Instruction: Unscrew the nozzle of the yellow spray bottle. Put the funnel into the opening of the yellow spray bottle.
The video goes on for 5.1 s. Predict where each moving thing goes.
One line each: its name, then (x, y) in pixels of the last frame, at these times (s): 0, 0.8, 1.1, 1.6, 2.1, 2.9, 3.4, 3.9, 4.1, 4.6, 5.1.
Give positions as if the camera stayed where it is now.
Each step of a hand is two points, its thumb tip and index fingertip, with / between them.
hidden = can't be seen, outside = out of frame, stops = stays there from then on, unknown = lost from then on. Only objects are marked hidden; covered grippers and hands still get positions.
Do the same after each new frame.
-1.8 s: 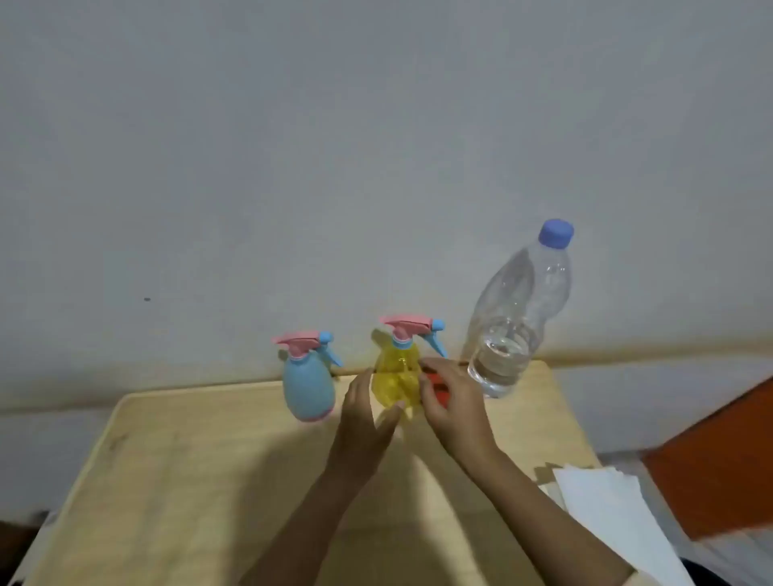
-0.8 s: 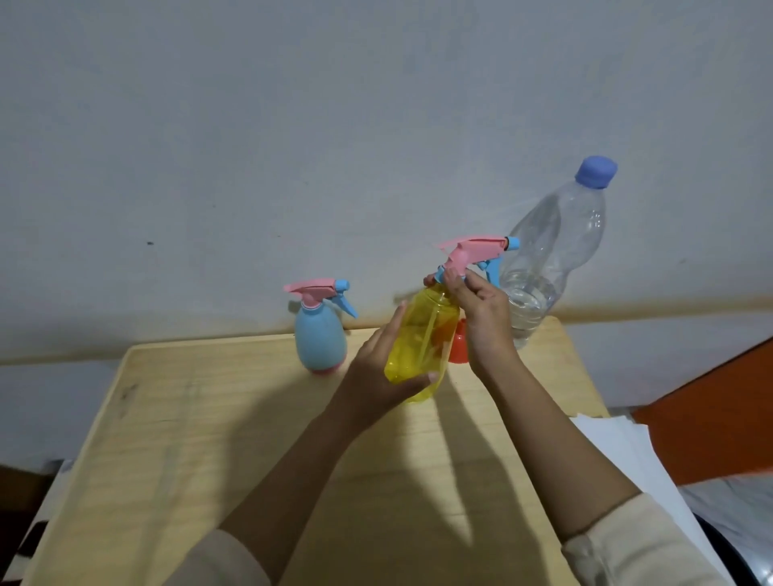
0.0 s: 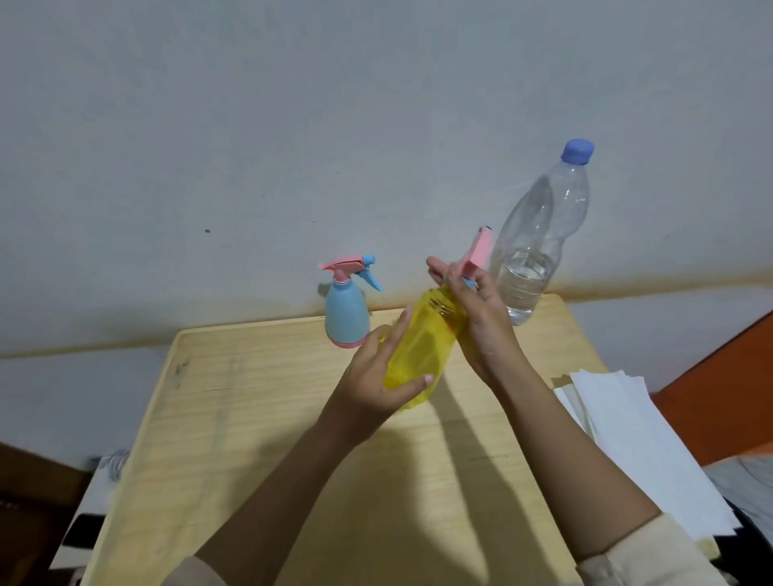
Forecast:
yellow spray bottle: (424, 341) (400, 344) (400, 343) (388, 337) (387, 343) (361, 366) (355, 365) (357, 368) stops
pink and blue spray nozzle: (477, 254) (420, 217) (436, 228) (440, 221) (492, 182) (430, 355) (406, 361) stops
red funnel: (466, 316) (466, 316) (466, 316) (466, 316) (466, 316) (466, 316) (466, 316) (451, 316) (445, 315) (440, 320) (446, 327)
left hand: (432, 373)/(408, 303) (414, 374)/(378, 299) (412, 373)/(376, 298) (408, 363)/(369, 290) (401, 363)/(365, 300) (381, 384)/(337, 342) (372, 378)/(333, 339) (366, 373)/(336, 341) (365, 375)/(335, 341) stops
right hand: (444, 270)/(445, 264) (408, 266)/(425, 251) (418, 265)/(422, 248) (406, 258)/(412, 250) (453, 202)/(442, 198) (433, 372)/(434, 377) (414, 364)/(411, 374) (445, 332)/(475, 302) (434, 331)/(456, 298) (433, 339)/(450, 301) (435, 346)/(451, 309)

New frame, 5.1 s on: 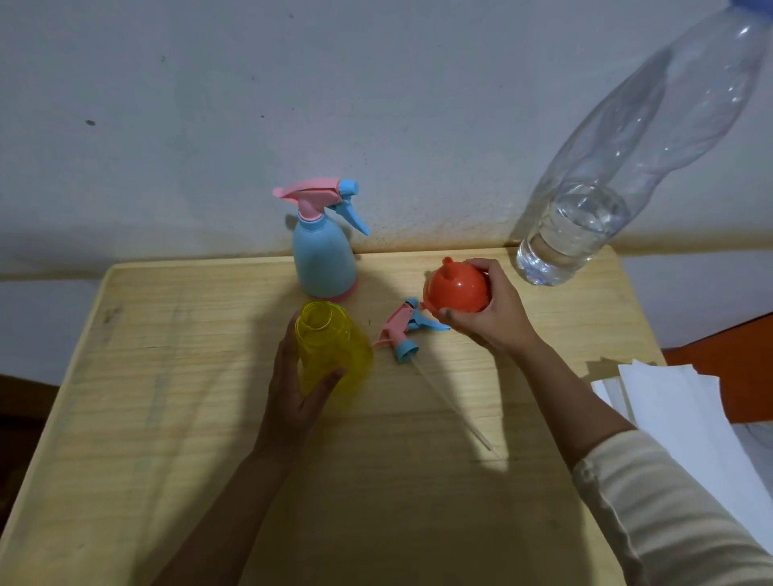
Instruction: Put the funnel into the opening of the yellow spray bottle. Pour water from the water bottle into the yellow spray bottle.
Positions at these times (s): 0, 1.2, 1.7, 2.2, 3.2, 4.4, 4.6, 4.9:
red funnel: (457, 288) (333, 305) (279, 301) (300, 300) stops
clear plastic water bottle: (628, 163) (628, 163) (628, 163) (628, 163) (631, 216) (640, 418) (643, 421) (648, 429)
blue bottle cap: (754, 4) (754, 4) (754, 4) (754, 4) outside outside outside outside
left hand: (340, 365)/(300, 309) (329, 380)/(300, 313) (330, 369)/(306, 316) (389, 428)/(352, 376) (713, 233)/(638, 135) outside outside outside
right hand: (439, 313)/(465, 263) (288, 330)/(309, 215) (231, 333)/(255, 245) (397, 293)/(408, 238) (580, 269)/(636, 231) (618, 440)/outside (626, 447)/outside (655, 492)/outside

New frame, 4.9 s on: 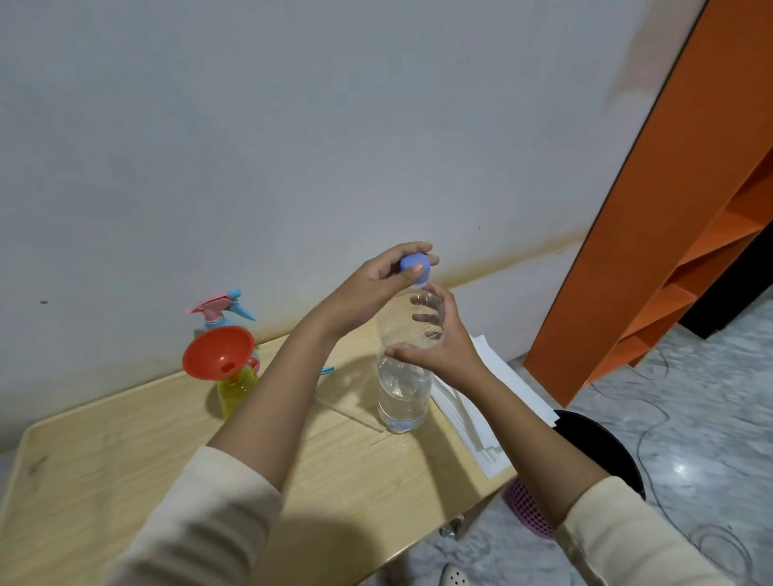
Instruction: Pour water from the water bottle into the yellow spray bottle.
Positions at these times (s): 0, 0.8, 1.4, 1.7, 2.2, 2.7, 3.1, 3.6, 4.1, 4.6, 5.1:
clear plastic water bottle: (409, 347) (407, 350) (407, 351) (406, 350) (405, 349) (404, 346) (409, 341) (384, 326) (344, 343) (367, 341) (379, 334)
blue bottle cap: (415, 266) (414, 269) (414, 266) (410, 264) (385, 240) (326, 449) (320, 454) stops
left hand: (421, 266)/(433, 252) (418, 273)/(425, 260) (441, 263)/(412, 257) (436, 259)/(406, 258) (407, 235)/(390, 226) (336, 455)/(327, 440) (343, 431)/(331, 410) (405, 320)/(344, 276) (299, 319)/(244, 316) (297, 341)/(257, 346) (301, 342)/(268, 347)
right hand: (386, 350)/(420, 285) (387, 353)/(419, 287) (387, 353)/(424, 287) (383, 350)/(422, 287) (384, 352)/(423, 288) (387, 366)/(427, 302) (388, 395)/(418, 331) (369, 378)/(391, 308) (364, 378)/(338, 296) (372, 382)/(337, 309) (384, 368)/(342, 299)

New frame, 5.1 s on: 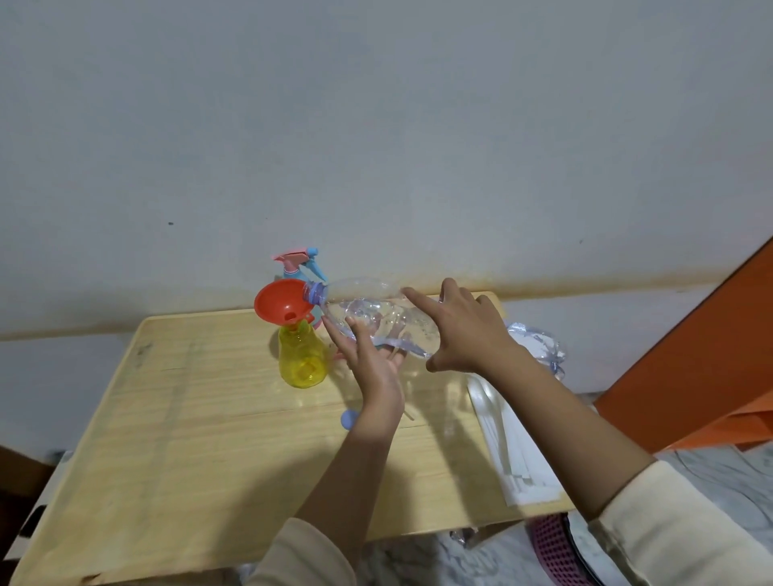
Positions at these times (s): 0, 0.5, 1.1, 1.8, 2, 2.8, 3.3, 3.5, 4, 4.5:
clear plastic water bottle: (429, 326) (426, 326) (426, 327) (429, 327) (429, 329) (428, 321) (469, 314) (473, 321) (474, 321) (467, 321)
left hand: (354, 312)/(325, 308) (350, 316)/(326, 317) (351, 312)/(324, 308) (347, 318)/(327, 315) (348, 319)/(327, 316) (412, 278)/(365, 247) (494, 306)/(460, 246) (499, 315)/(468, 256) (485, 322)/(462, 263) (432, 349)/(427, 311)
right hand: (427, 360)/(404, 282) (425, 359)/(401, 283) (426, 358)/(401, 282) (426, 357)/(398, 283) (426, 356)/(398, 283) (423, 367)/(443, 281) (433, 357)/(471, 294) (440, 364)/(474, 303) (442, 368)/(475, 311) (442, 376)/(489, 339)

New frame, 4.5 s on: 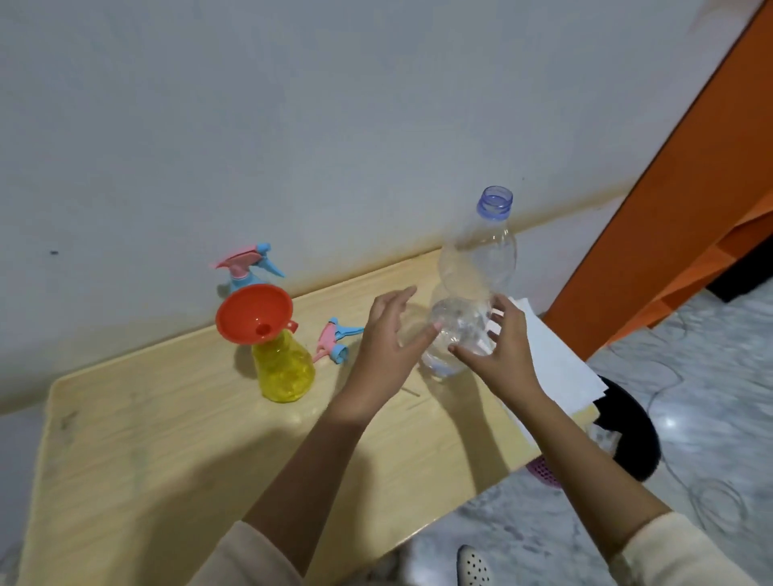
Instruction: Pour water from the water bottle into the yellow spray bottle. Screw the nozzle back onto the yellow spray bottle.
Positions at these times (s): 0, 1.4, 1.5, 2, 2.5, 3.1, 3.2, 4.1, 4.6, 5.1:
yellow spray bottle: (283, 367) (276, 369) (273, 373) (265, 381) (266, 387) (267, 393) (267, 391) (260, 398) (279, 382) (274, 350)
pink and blue spray nozzle: (331, 340) (331, 340) (331, 340) (331, 340) (327, 338) (320, 283) (310, 249) (242, 339) (281, 304) (287, 229)
red funnel: (255, 314) (299, 281) (331, 304) (365, 350) (345, 369) stops
left hand: (441, 322)/(423, 283) (281, 368)/(263, 339) (278, 373)/(261, 342) (266, 382)/(249, 349) (264, 390)/(238, 356) (264, 397)/(241, 363) (264, 397)/(241, 363) (266, 399)/(241, 362) (293, 415)/(252, 361) (281, 382)/(241, 309)
right hand: (449, 346)/(484, 295) (290, 306)/(337, 253) (318, 322)/(360, 272) (358, 364)/(393, 325) (322, 347)/(331, 339) (303, 304)/(307, 299) (283, 282)/(286, 270) (229, 373)/(230, 349) (271, 340)/(264, 321) (276, 271)/(268, 256)

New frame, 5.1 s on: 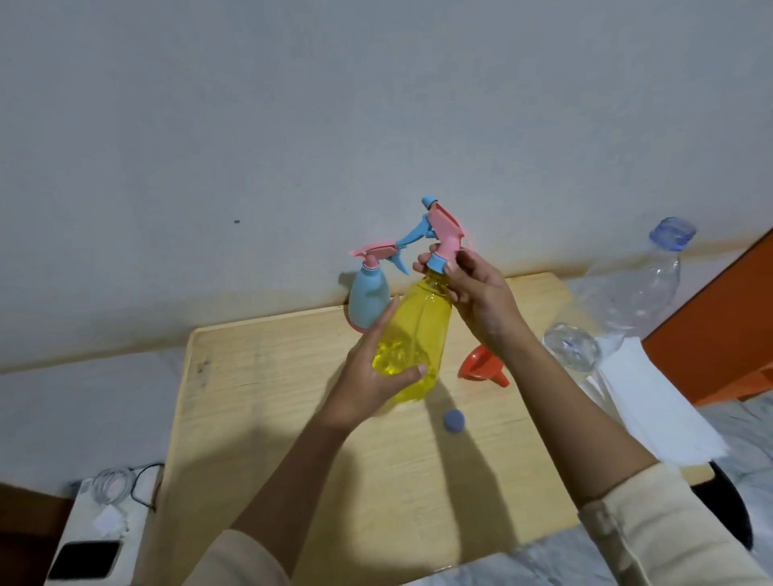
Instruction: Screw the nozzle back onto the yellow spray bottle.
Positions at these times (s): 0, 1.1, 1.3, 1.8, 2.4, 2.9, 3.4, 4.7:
yellow spray bottle: (413, 338) (411, 310) (408, 307) (398, 301) (409, 302) (413, 301) (419, 296) (403, 298)
pink and blue spray nozzle: (443, 231) (415, 190) (414, 187) (422, 173) (460, 188) (488, 184) (479, 176) (460, 194)
left hand: (429, 367)/(400, 295) (433, 341)/(386, 264) (429, 338)/(383, 262) (418, 330)/(377, 252) (426, 334)/(388, 251) (434, 334)/(392, 249) (443, 328)/(399, 242) (433, 338)/(377, 260)
right hand: (439, 267)/(432, 252) (430, 223)/(424, 214) (420, 219)/(430, 218) (436, 201)/(416, 197) (425, 203)/(432, 203) (446, 198)/(436, 196) (426, 200)/(442, 195) (423, 206)/(409, 228)

